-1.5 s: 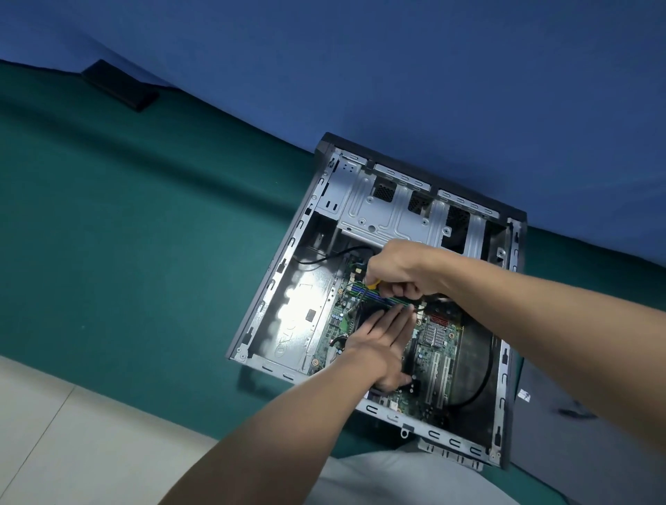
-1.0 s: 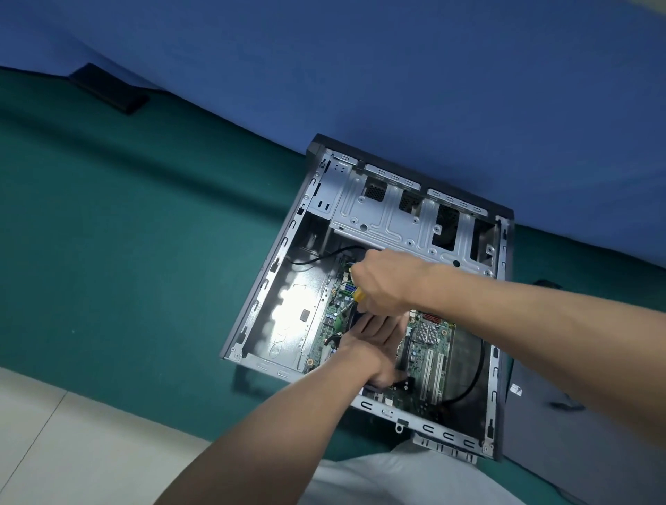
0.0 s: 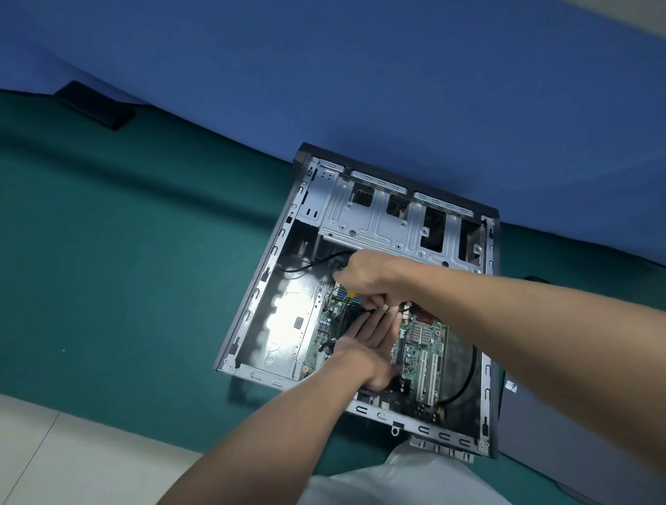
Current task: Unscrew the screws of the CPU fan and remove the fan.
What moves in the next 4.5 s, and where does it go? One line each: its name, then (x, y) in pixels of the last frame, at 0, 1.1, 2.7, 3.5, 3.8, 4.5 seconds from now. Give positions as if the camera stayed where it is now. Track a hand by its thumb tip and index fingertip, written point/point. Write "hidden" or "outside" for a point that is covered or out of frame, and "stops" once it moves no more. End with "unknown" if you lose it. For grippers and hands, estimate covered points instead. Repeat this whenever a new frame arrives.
left hand: (402, 360)/(396, 310) (397, 357)/(388, 318) (383, 359)/(388, 320) (400, 353)/(393, 312) (380, 355)/(384, 327) (385, 362)/(382, 341)
right hand: (338, 276)/(358, 296) (339, 280)/(360, 291) (358, 230)/(363, 273) (331, 240)/(359, 278) (358, 226)/(353, 263) (374, 229)/(371, 272)

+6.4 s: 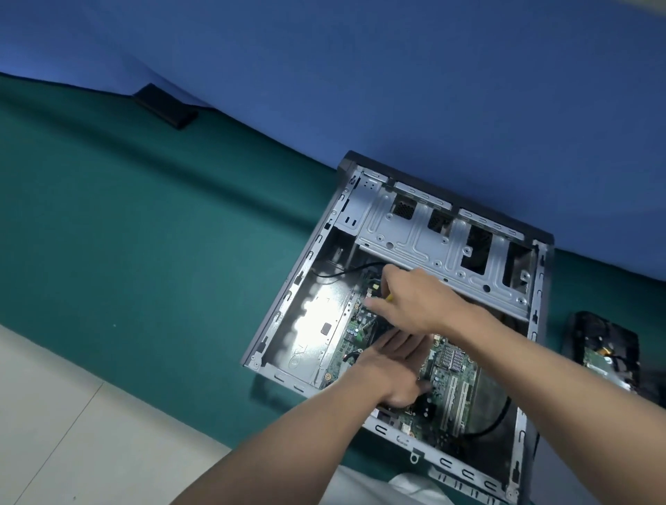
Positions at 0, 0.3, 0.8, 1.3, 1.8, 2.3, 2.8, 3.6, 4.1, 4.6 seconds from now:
yellow-handled screwdriver: (388, 298) (393, 307) (383, 289) (386, 306) (388, 305) (381, 306) (391, 316) (385, 306) (381, 315) (367, 298)
left hand: (428, 371)/(427, 325) (394, 322)/(389, 309) (403, 295)/(399, 271) (400, 296)/(389, 288) (403, 288)/(384, 284) (388, 284)/(365, 285) (401, 311)/(392, 297) (395, 295)/(383, 282) (377, 322)/(382, 303) (362, 277)/(355, 285)
right hand: (359, 295)/(385, 294) (383, 257)/(387, 277) (399, 299)/(410, 287) (356, 349)/(383, 305) (357, 348)/(384, 315) (357, 352)/(385, 303) (356, 347)/(382, 316) (357, 351)/(382, 322) (357, 351)/(382, 311) (356, 349)/(382, 305)

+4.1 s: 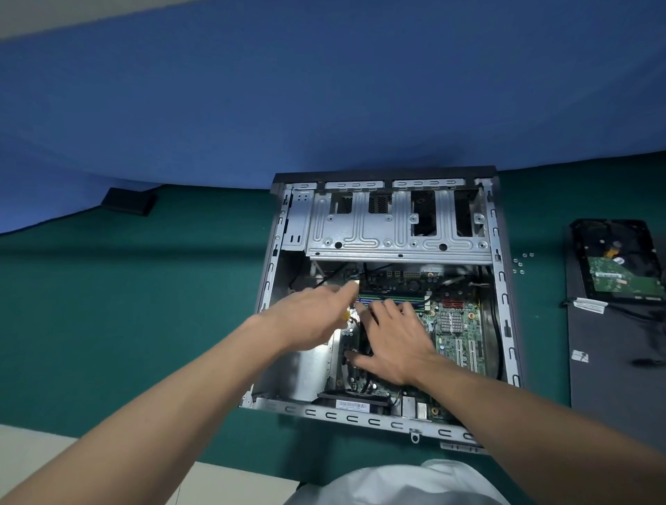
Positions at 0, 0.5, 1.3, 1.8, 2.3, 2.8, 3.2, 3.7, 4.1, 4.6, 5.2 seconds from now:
yellow-handled screwdriver: (347, 314) (335, 302) (343, 303) (348, 303) (351, 296) (353, 288) (355, 282) (355, 281) (355, 280) (356, 279) (366, 302)
left hand: (346, 322)/(342, 304) (323, 285)/(319, 295) (344, 285)/(345, 289) (350, 291)/(339, 287) (356, 290)/(346, 286) (360, 260)/(347, 286) (341, 299)/(330, 309) (410, 365)/(392, 311) (409, 363)/(396, 354) (394, 361)/(393, 321) (353, 340)/(350, 342)
right hand: (346, 353)/(364, 304) (345, 352)/(361, 299) (342, 350)/(368, 317) (344, 351)/(365, 307) (340, 350)/(363, 317) (354, 307)/(359, 301) (351, 300)/(357, 295) (345, 289)/(360, 294) (337, 312)/(356, 316) (340, 286)/(350, 278) (346, 306)/(362, 313)

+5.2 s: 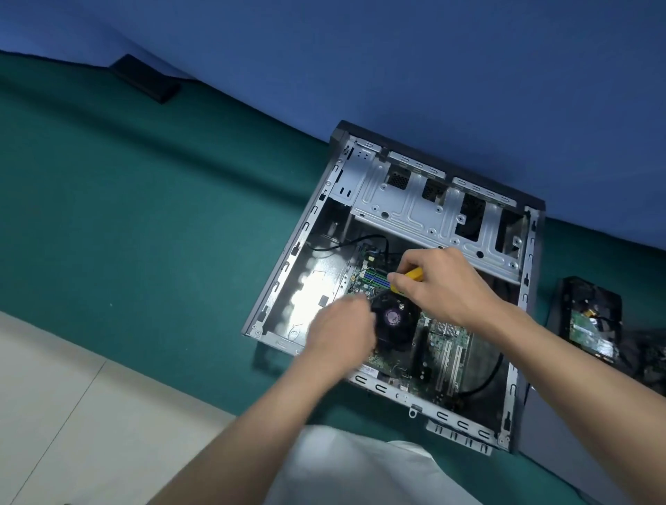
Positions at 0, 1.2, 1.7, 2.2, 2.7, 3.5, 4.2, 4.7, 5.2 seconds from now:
yellow-handled screwdriver: (410, 277) (388, 291) hidden hidden hidden hidden hidden hidden (374, 311)
left hand: (374, 309)/(365, 310) (355, 339)/(336, 334) (353, 349)/(378, 288) (355, 337)/(354, 314) (370, 331)/(381, 288) (376, 333)/(371, 295) (377, 333)/(368, 296) (375, 332)/(366, 297) (376, 332)/(370, 292)
right hand: (387, 274)/(403, 285) (372, 290)/(381, 297) (367, 287)/(390, 308) (363, 295)/(378, 318) (375, 297)/(387, 308) (364, 310)/(373, 317) (365, 305)/(381, 313) (372, 301)/(383, 309) (377, 295)/(381, 314)

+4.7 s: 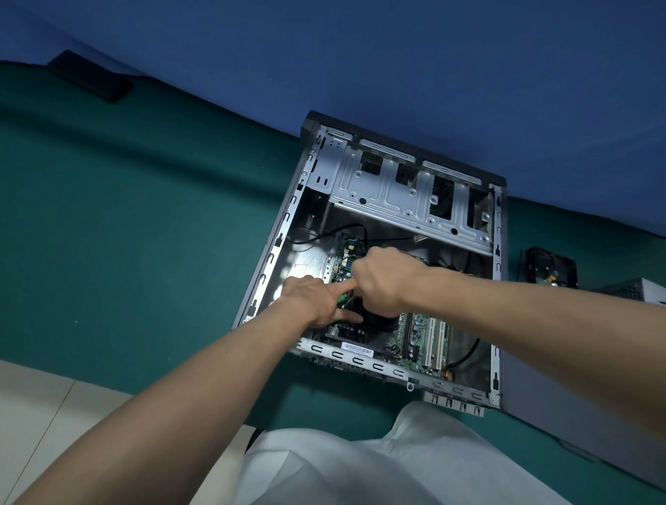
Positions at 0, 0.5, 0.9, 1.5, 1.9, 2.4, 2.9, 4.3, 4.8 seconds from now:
left hand: (365, 316)/(351, 285) (365, 316)/(354, 279) (352, 307)/(332, 299) (365, 317)/(348, 286) (364, 315)/(349, 283) (365, 316)/(363, 273) (357, 308)/(333, 296) (356, 316)/(334, 298) (334, 294)/(329, 293)
right hand: (361, 284)/(373, 289) (364, 277)/(371, 295) (340, 296)/(361, 299) (358, 286)/(375, 295) (357, 291)/(371, 290) (366, 290)/(363, 304) (337, 289)/(353, 294) (340, 286)/(353, 291) (331, 288)/(355, 290)

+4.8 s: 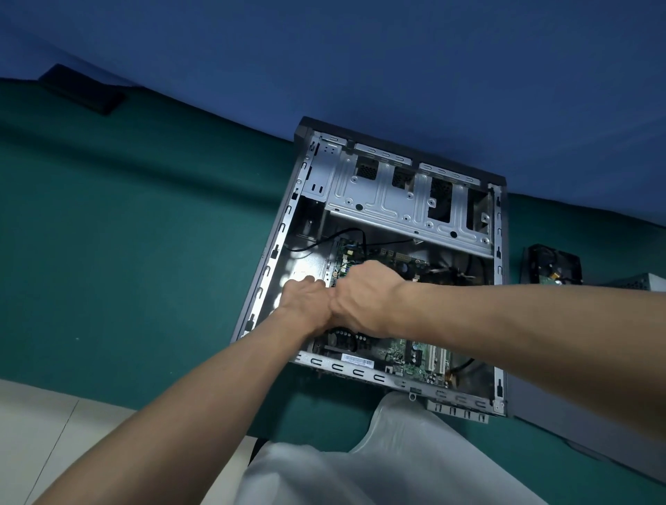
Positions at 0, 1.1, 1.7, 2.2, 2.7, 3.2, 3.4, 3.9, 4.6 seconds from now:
left hand: (334, 302)/(329, 301) (362, 329)/(354, 281) (363, 328)/(348, 287) (363, 324)/(336, 305) (347, 309)/(334, 306) (360, 326)/(339, 299) (356, 313)/(335, 303) (348, 313)/(333, 307) (354, 316)/(335, 303)
right hand: (329, 300)/(353, 301) (359, 296)/(364, 306) (360, 289)/(356, 304) (337, 295)/(353, 303) (336, 315)/(362, 311) (345, 302)/(364, 302) (329, 305)/(356, 305) (340, 309)/(357, 306) (334, 310)/(356, 307)

